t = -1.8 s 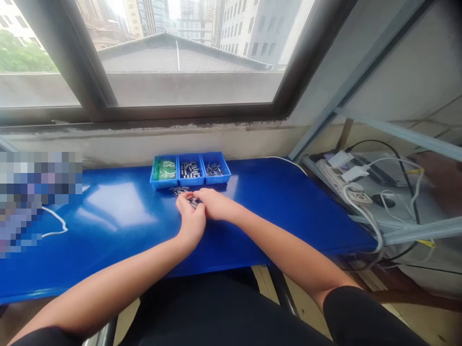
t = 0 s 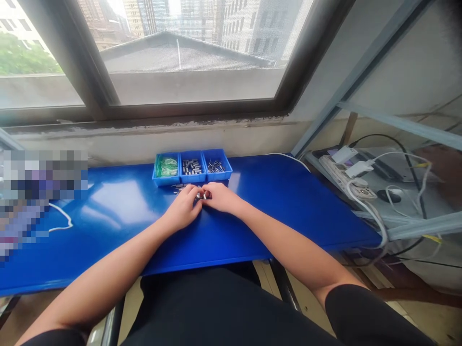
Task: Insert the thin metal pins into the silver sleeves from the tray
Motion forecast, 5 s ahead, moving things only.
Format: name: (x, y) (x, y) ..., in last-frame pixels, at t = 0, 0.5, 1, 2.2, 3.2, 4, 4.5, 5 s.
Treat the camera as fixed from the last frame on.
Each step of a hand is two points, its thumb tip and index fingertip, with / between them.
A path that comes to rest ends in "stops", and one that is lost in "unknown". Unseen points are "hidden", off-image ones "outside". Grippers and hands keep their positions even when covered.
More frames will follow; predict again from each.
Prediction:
left hand: (201, 202)/(207, 198) (201, 200)/(205, 197) (196, 195)/(199, 185) (196, 189)/(196, 184) (197, 190)/(196, 185) (196, 190)/(195, 184) (195, 188)/(194, 187) (194, 187)/(194, 191)
right hand: (203, 201)/(203, 198) (203, 204)/(204, 200) (200, 195)/(199, 189) (197, 184)/(197, 190) (197, 184)/(197, 186) (197, 184)/(197, 186) stops

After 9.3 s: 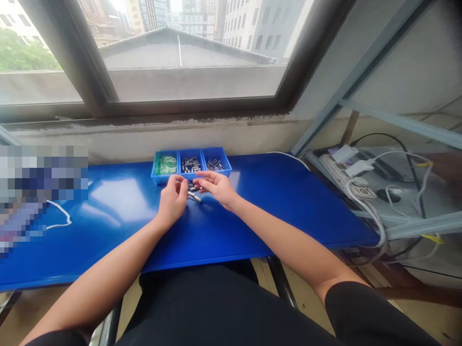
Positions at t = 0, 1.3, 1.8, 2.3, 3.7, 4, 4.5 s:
left hand: (187, 182)/(186, 182) (192, 189)/(193, 185) (196, 190)/(196, 185) (194, 187)/(195, 189) (193, 186)/(194, 188) (196, 188)/(194, 184) (196, 187)/(194, 184)

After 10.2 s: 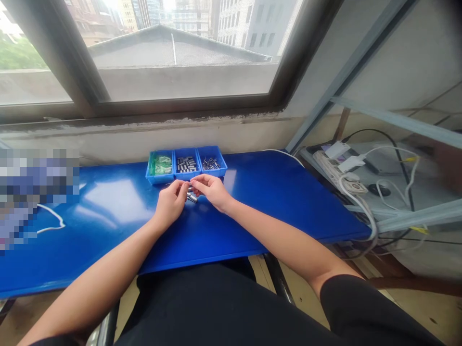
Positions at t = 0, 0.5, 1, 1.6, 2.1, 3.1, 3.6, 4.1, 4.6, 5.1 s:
silver sleeve: (191, 183) (191, 184) (192, 184) (191, 184) (192, 183) (191, 183) (192, 183) (191, 180) (198, 171) (199, 170)
right hand: (191, 183)/(192, 183) (192, 182)/(193, 182) (192, 181)/(193, 181) (192, 182)/(193, 182) (193, 181)/(194, 182) (192, 182)/(193, 182) (192, 182)/(193, 183) (193, 178)/(195, 178) (197, 170)/(202, 172) (199, 170)/(202, 171)

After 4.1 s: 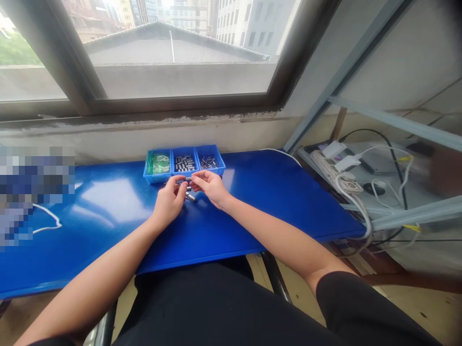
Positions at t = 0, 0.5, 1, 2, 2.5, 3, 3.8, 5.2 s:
silver sleeve: (189, 179) (195, 170) (197, 169) hidden hidden hidden hidden hidden
silver sleeve: hidden hidden hidden (190, 191) (189, 183) (191, 181) (188, 183) (188, 183)
right hand: (191, 177)/(192, 177) (195, 169)/(200, 171) (197, 169)/(200, 170) (193, 195)/(187, 191) (190, 187)/(191, 180) (190, 182)/(191, 178) (187, 189)/(188, 182) (188, 185)/(189, 183)

